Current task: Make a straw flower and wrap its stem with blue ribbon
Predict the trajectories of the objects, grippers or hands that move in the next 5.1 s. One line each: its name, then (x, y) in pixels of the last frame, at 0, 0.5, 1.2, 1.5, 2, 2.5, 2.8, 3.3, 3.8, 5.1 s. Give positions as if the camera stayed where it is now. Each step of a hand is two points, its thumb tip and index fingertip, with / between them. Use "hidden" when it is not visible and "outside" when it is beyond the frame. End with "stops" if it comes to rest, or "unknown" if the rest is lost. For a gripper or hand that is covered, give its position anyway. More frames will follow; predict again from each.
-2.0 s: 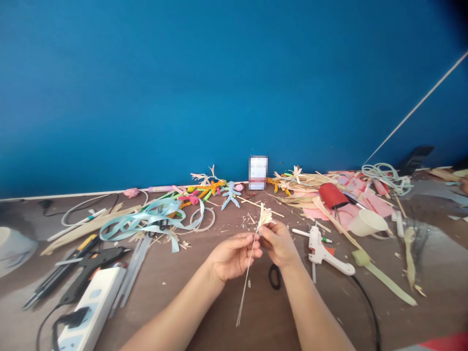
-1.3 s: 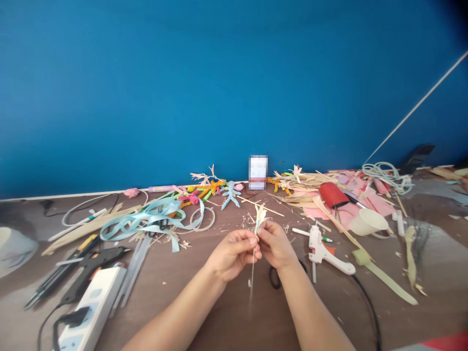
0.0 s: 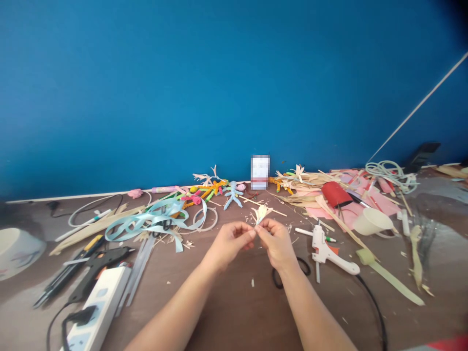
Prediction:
left hand: (254, 231)/(256, 238) (256, 240)/(258, 241) (257, 234)/(253, 237) (257, 232)/(253, 236) (249, 233)/(250, 235) (257, 238)/(256, 226) (256, 239)/(257, 225) (244, 235)/(251, 222) (254, 231)/(257, 228) (255, 232)/(254, 234)

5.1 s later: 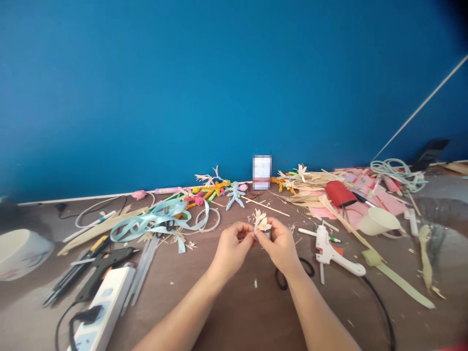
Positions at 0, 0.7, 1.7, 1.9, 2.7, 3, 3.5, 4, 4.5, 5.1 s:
straw flower with wire stem and blue ribbon: (260, 225) (260, 231) (261, 233) (262, 233) (261, 231) (259, 231) (249, 222) (250, 225) (254, 225) (260, 226)
left hand: (257, 232)/(257, 235) (258, 234)/(257, 237) (255, 235)/(257, 237) (253, 235)/(258, 236) (253, 235)/(257, 238) (255, 234)/(255, 237) (250, 225)/(250, 227) (252, 227)/(251, 228) (254, 230)/(256, 229) (257, 235)/(259, 239)

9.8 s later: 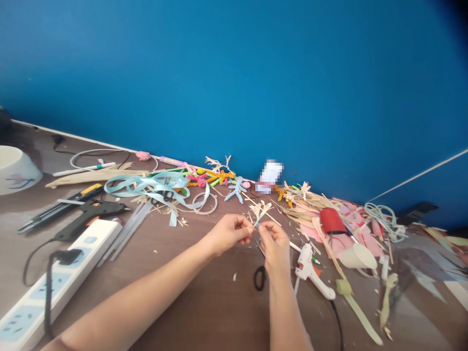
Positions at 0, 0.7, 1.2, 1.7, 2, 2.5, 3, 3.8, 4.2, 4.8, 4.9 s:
left hand: (257, 230)/(252, 234) (255, 231)/(259, 231) (254, 231)/(260, 232) (256, 231)/(258, 231) (253, 229)/(256, 230) (253, 231)/(259, 234) (260, 235)/(259, 243) (255, 232)/(256, 238) (253, 230)/(256, 235) stops

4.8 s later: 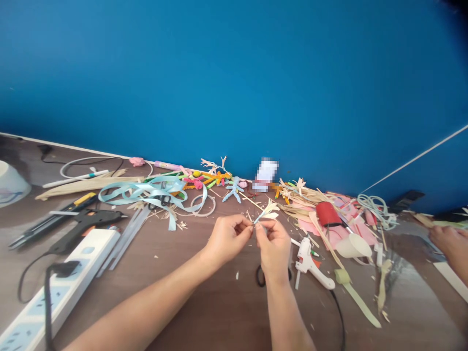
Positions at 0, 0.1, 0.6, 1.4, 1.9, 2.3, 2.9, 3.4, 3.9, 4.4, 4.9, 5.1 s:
straw flower with wire stem and blue ribbon: (264, 214) (264, 215) (266, 216) (251, 219) (246, 217) (246, 216) (246, 216) (245, 217) (231, 204) (233, 202) (234, 204) (237, 206)
black-handled scissors: (268, 270) (268, 270) (268, 270) (268, 270) (268, 270) (268, 270) (268, 270) (268, 270) (268, 270) (271, 244) (277, 245) (277, 245)
left hand: (251, 229)/(253, 232) (251, 229)/(254, 232) (252, 229)/(256, 232) (253, 226)/(253, 229) (250, 223)/(246, 226) (251, 221)/(246, 224) (250, 221)/(251, 223) (250, 222)/(247, 226) (236, 208)/(231, 211) (239, 206)/(234, 209) (242, 207)/(239, 213) (244, 209)/(241, 215)
right hand: (257, 224)/(258, 226) (258, 226)/(258, 228) (259, 226)/(258, 229) (252, 229)/(250, 232) (250, 228)/(248, 229) (249, 230)/(248, 228) (248, 225)/(248, 230) (251, 229)/(250, 234) (286, 247)/(290, 244) (268, 246)/(270, 247) (236, 226)/(239, 224) (242, 224)/(242, 224)

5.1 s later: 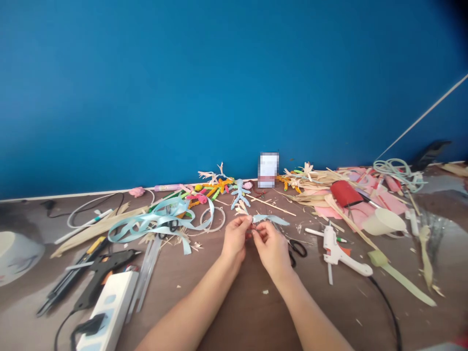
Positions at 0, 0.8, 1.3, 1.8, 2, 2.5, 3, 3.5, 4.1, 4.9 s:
straw flower with wire stem and blue ribbon: (245, 214) (252, 214) (254, 215) (256, 215) (257, 215) (256, 212) (266, 220) (266, 221) (264, 221) (260, 221)
left hand: (253, 216)/(252, 222) (255, 221)/(257, 223) (258, 223)/(262, 228) (260, 225)/(261, 231) (262, 227)/(264, 232) (260, 223)/(259, 228) (269, 232)/(268, 236) (270, 232)/(269, 234) (269, 232)/(267, 233) (265, 228)/(261, 229)
right hand: (255, 232)/(256, 231) (257, 228)/(256, 236) (256, 227)/(258, 235) (260, 230)/(260, 237) (262, 230)/(261, 237) (278, 247)/(273, 246) (269, 232)/(267, 231) (268, 234)/(265, 235) (271, 236)/(267, 235) (277, 233)/(274, 224)

